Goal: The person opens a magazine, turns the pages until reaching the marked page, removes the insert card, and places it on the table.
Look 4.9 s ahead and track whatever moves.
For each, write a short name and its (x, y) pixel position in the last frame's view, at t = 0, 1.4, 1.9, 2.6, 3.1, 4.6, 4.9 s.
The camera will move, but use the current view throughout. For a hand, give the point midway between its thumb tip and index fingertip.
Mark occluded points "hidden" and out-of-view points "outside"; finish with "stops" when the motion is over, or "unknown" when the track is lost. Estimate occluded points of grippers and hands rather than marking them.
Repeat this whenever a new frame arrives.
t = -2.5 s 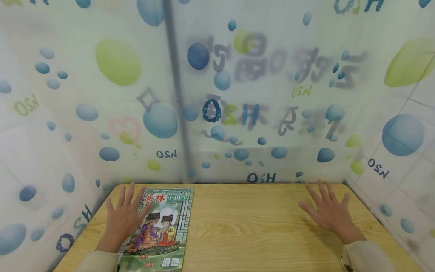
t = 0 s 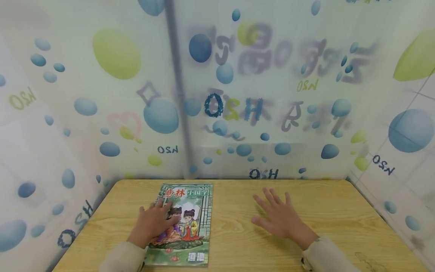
green illustrated magazine: (181, 224) (211, 222) (217, 224) (223, 225) (231, 226) stops
left hand: (172, 210) (201, 210) (206, 210) (210, 216) (213, 232) (226, 246) (233, 253)
right hand: (250, 206) (229, 226) unknown

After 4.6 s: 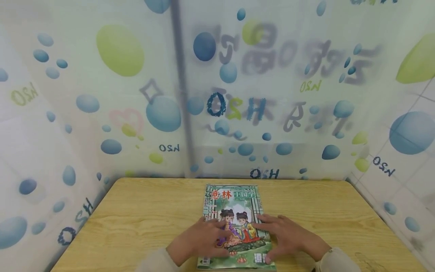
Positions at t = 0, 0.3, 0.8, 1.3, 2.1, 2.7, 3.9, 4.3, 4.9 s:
green illustrated magazine: (234, 225) (234, 226) (234, 226) (234, 226) (234, 226) (233, 225) (215, 224) stops
left hand: (228, 245) (235, 253) (233, 252) (233, 241) (227, 235) (216, 227) (206, 232) stops
right hand: (254, 241) (253, 239) (254, 237) (261, 220) (259, 229) (255, 247) (255, 247) unknown

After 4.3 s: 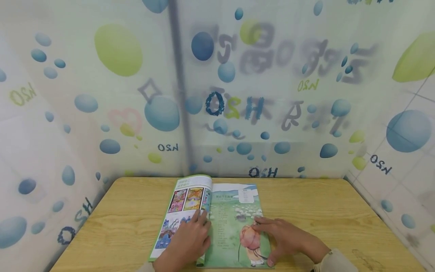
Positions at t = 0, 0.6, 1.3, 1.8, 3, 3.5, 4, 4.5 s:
left hand: (205, 230) (205, 230) (216, 241) (215, 239) (220, 232) (216, 235) (209, 241) (208, 239)

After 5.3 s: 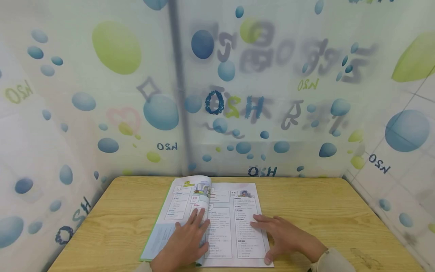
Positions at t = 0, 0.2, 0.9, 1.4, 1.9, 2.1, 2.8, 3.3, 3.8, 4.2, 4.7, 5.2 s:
left hand: (206, 233) (206, 233) (212, 238) (213, 237) (223, 241) (221, 241) (209, 244) (204, 245) (202, 237) (202, 238) (209, 249) (211, 240)
right hand: (252, 241) (252, 241) (248, 236) (249, 231) (255, 212) (256, 211) (250, 246) (251, 246) (251, 246) (250, 244) (247, 234) (249, 219)

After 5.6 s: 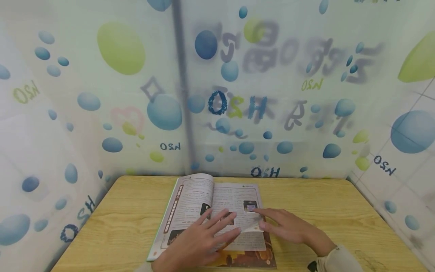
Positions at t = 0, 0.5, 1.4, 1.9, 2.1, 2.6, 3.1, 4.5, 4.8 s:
left hand: (228, 240) (222, 244) (205, 240) (204, 237) (203, 236) (204, 237) (213, 245) (225, 243) (228, 246)
right hand: (254, 216) (257, 211) (257, 242) (258, 242) (257, 242) (257, 241) (255, 238) (261, 211) (263, 206)

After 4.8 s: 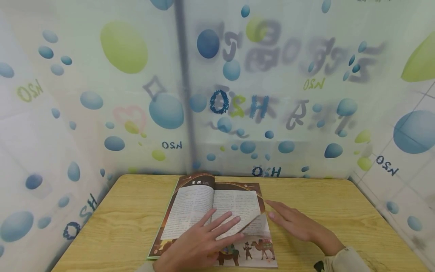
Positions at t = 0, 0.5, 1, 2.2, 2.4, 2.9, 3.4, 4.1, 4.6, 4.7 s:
left hand: (229, 244) (218, 243) (209, 243) (207, 235) (207, 235) (207, 234) (208, 234) (221, 253) (220, 238) (223, 233)
right hand: (265, 206) (257, 222) (256, 238) (257, 239) (256, 239) (255, 237) (255, 237) (251, 233) (250, 222) (250, 217)

